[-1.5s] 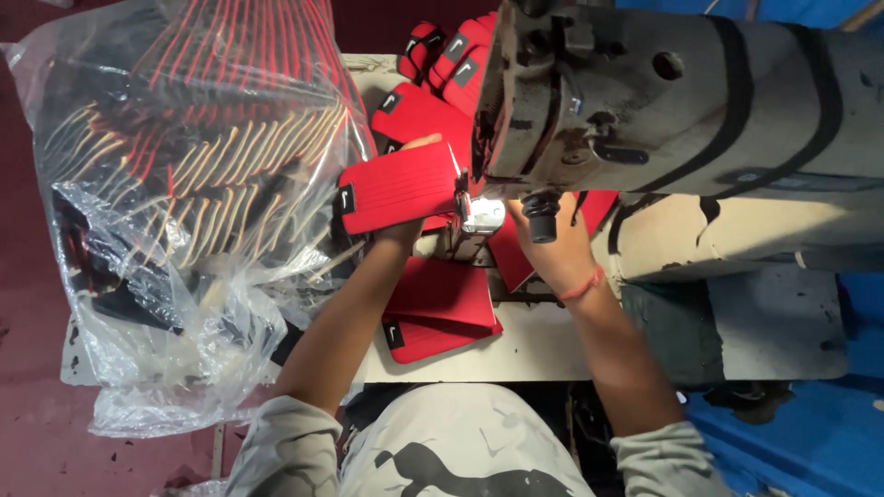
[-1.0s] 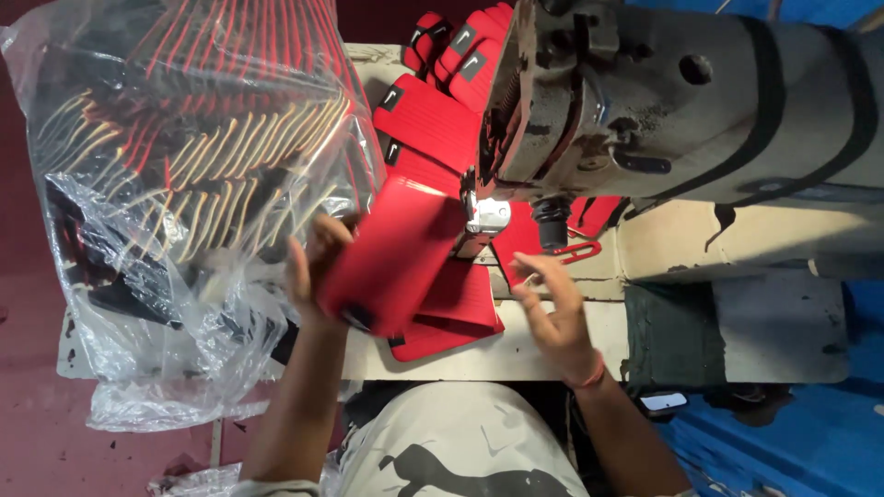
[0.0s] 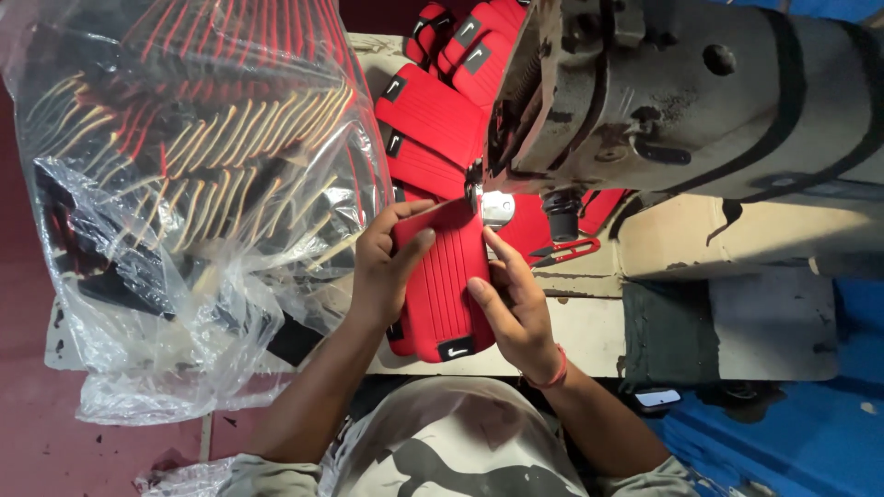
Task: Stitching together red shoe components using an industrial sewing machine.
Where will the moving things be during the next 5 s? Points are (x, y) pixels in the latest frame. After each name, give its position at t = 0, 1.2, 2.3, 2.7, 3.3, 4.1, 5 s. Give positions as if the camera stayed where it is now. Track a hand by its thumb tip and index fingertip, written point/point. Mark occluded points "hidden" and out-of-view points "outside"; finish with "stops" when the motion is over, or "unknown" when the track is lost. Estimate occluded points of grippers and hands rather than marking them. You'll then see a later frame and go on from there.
red ribbed shoe piece with black logo tab: (445, 280) (531, 257) (530, 231) (525, 216) (519, 196) (444, 162) (411, 228)
left hand: (428, 233)/(431, 207) (470, 243)/(466, 215) (465, 224)/(465, 210) (461, 194)/(462, 176) (461, 165)/(472, 161) (436, 205)/(446, 201) (442, 254)/(437, 220)
right hand: (477, 284)/(487, 232) (581, 269)/(594, 227) (587, 230)/(605, 191) (586, 209)/(589, 172) (585, 188)/(583, 181) (504, 269)/(512, 244) (515, 294)/(516, 260)

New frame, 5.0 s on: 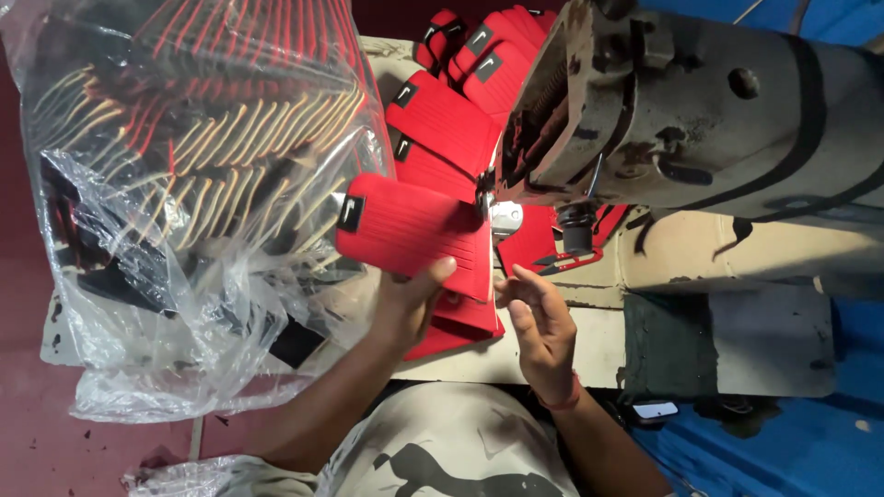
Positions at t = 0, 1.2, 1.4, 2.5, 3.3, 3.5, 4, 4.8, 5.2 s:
red ribbed shoe piece with black logo tab: (414, 235) (413, 187) (416, 173) (396, 184) (538, 274) (540, 268) (539, 243) (524, 203) (449, 166)
left hand: (446, 263)/(441, 227) (442, 209)/(433, 185) (444, 197)/(440, 176) (351, 210)/(325, 179) (475, 264)/(470, 251) (472, 260)/(469, 249) (468, 241)/(463, 241) (466, 176)/(463, 190) (454, 207)/(470, 197)
right hand: (518, 304)/(519, 270) (479, 283)/(490, 234) (475, 278)/(485, 226) (488, 319)/(488, 287) (575, 309)/(607, 260) (579, 299)/(609, 250) (582, 266)/(608, 218) (587, 199)/(586, 178) (502, 279)/(519, 243)

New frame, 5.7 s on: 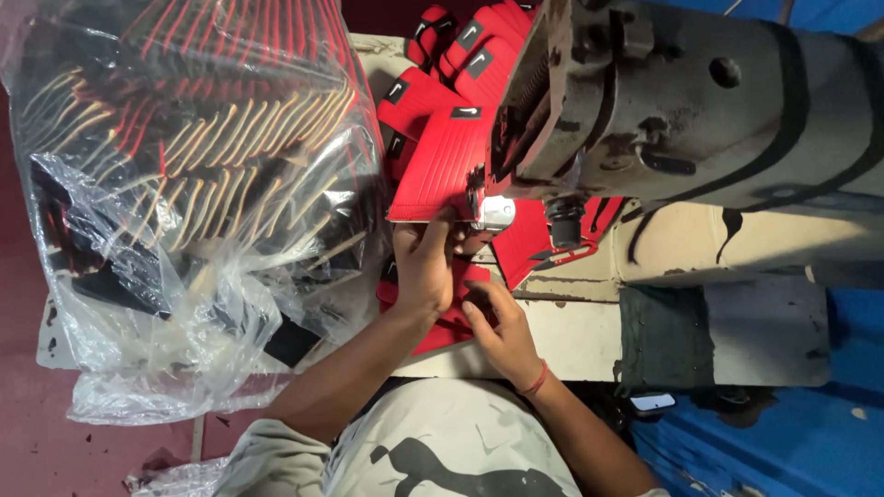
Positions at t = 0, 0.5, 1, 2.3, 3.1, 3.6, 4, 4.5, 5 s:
red ribbed shoe piece with black logo tab: (442, 166) (441, 186) (414, 237) (416, 206) (407, 183) (414, 180) (412, 129) (435, 135) (435, 135)
red ribbed shoe piece with black logo tab: (459, 291) (459, 291) (459, 291) (459, 291) (459, 291) (459, 291) (459, 291) (444, 289) (383, 319)
left hand: (448, 211)/(463, 212) (382, 206)/(421, 200) (435, 263)/(416, 221) (441, 225)/(435, 210) (441, 197)/(446, 184) (447, 205)/(452, 198) (444, 155)/(445, 159) (493, 350)/(479, 351) (463, 334)/(461, 311)
right hand: (467, 308)/(469, 289) (464, 314)/(465, 298) (491, 304)/(499, 258) (778, 287)/(831, 275) (870, 304)/(883, 285) unknown

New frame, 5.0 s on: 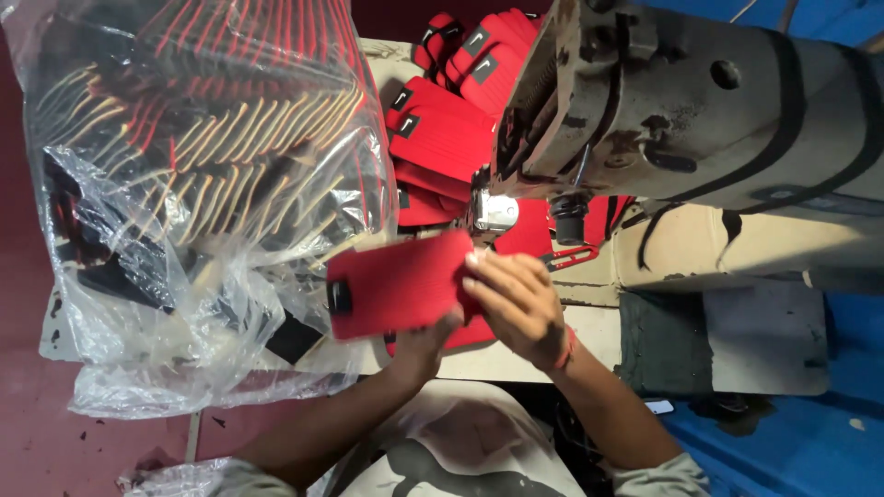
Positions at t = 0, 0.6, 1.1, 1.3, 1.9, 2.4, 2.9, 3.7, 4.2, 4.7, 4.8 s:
red ribbed shoe piece with black logo tab: (445, 142) (445, 142) (445, 142) (445, 142) (445, 142) (452, 107) (445, 87) (437, 116) stops
red ribbed shoe piece with black logo tab: (403, 286) (400, 178) (412, 171) (410, 169) (410, 170) (409, 160) (407, 155) (407, 175) (403, 176) (387, 214) (404, 264)
red thread snips: (569, 258) (569, 258) (569, 258) (569, 258) hidden hidden hidden (601, 260) (578, 261) stops
left hand: (467, 327)/(466, 305) (450, 202)/(451, 196) (457, 204)/(465, 199) (460, 197)/(461, 195) (443, 217)/(440, 198) (435, 171)/(440, 159) (438, 158)/(440, 141) (322, 161)/(362, 138) (340, 171)/(347, 141) (295, 191)/(338, 197) (330, 215)/(367, 216)
right hand: (480, 294)/(470, 277) (477, 276)/(486, 235) (479, 277)/(486, 237) (485, 274)/(498, 238) (570, 288)/(577, 280) (572, 221)/(570, 207) (556, 200)/(566, 212) (542, 262)/(549, 245) (446, 279)/(442, 242) (417, 283)/(408, 244) (444, 302)/(439, 274)

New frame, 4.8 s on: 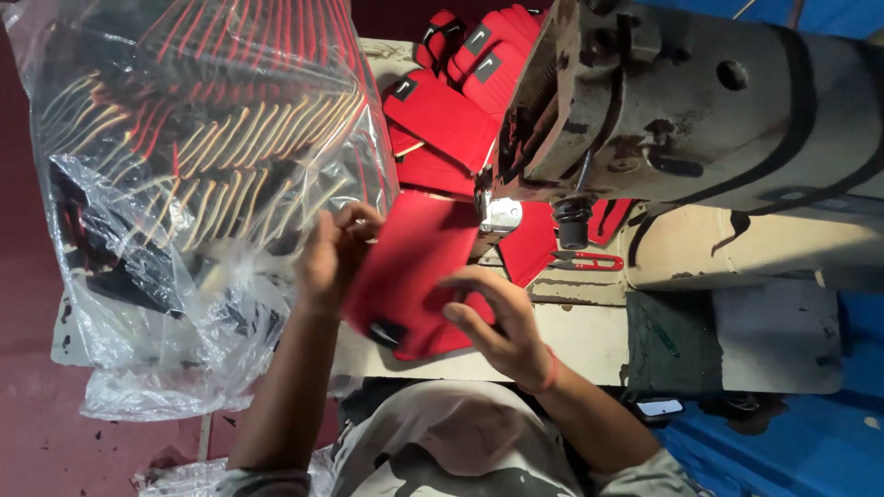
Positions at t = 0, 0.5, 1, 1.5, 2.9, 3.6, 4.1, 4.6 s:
red ribbed shoe piece with black logo tab: (410, 271) (444, 287) (443, 289) (445, 286) (539, 258) (545, 243) (535, 222) (530, 201)
left hand: (333, 217)/(371, 218) (436, 243)/(438, 219) (437, 240)/(442, 211) (435, 243)/(438, 215) (483, 251)/(479, 235) (479, 237)/(480, 225) (470, 206)/(475, 180) (471, 163)/(477, 156)
right hand: (449, 305)/(444, 276) (483, 315)/(493, 263) (483, 312)/(492, 259) (486, 309)/(490, 260) (593, 284)/(611, 232) (592, 257)/(618, 213) (591, 229)/(610, 196) (586, 193)/(599, 163)

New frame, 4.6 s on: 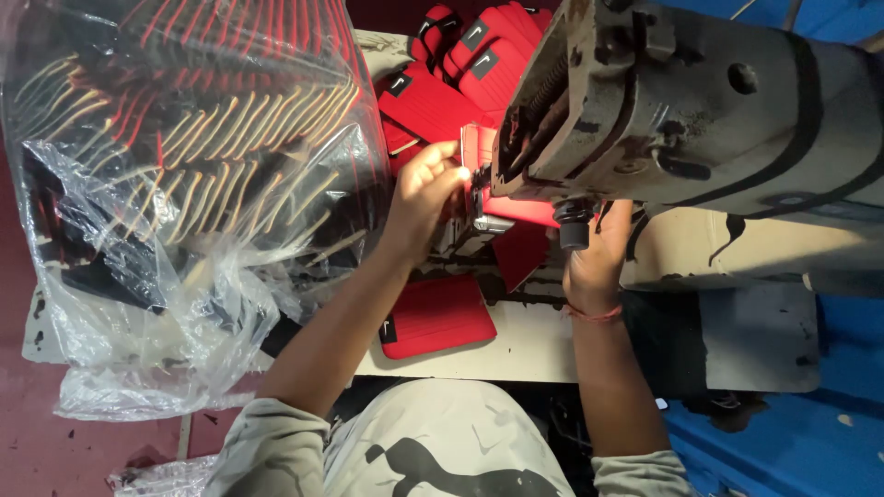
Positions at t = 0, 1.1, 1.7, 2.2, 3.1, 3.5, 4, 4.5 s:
red ribbed shoe piece with black logo tab: (525, 207) (443, 165) (437, 186) (411, 234) (411, 215) (411, 191) (408, 175) (408, 176)
left hand: (466, 168)/(472, 161) (438, 217)/(452, 214) (401, 202)/(438, 204) (439, 257)/(434, 222) (441, 238)/(435, 213) (437, 210)/(428, 186) (410, 190)/(423, 183) (365, 192)/(344, 157)
right hand: (581, 199)/(594, 170) (492, 291)/(495, 264) (517, 293)/(523, 270) (490, 301)/(496, 258) (486, 295)/(488, 258) (481, 281)/(488, 234) (474, 297)/(482, 251) (474, 311)/(472, 274)

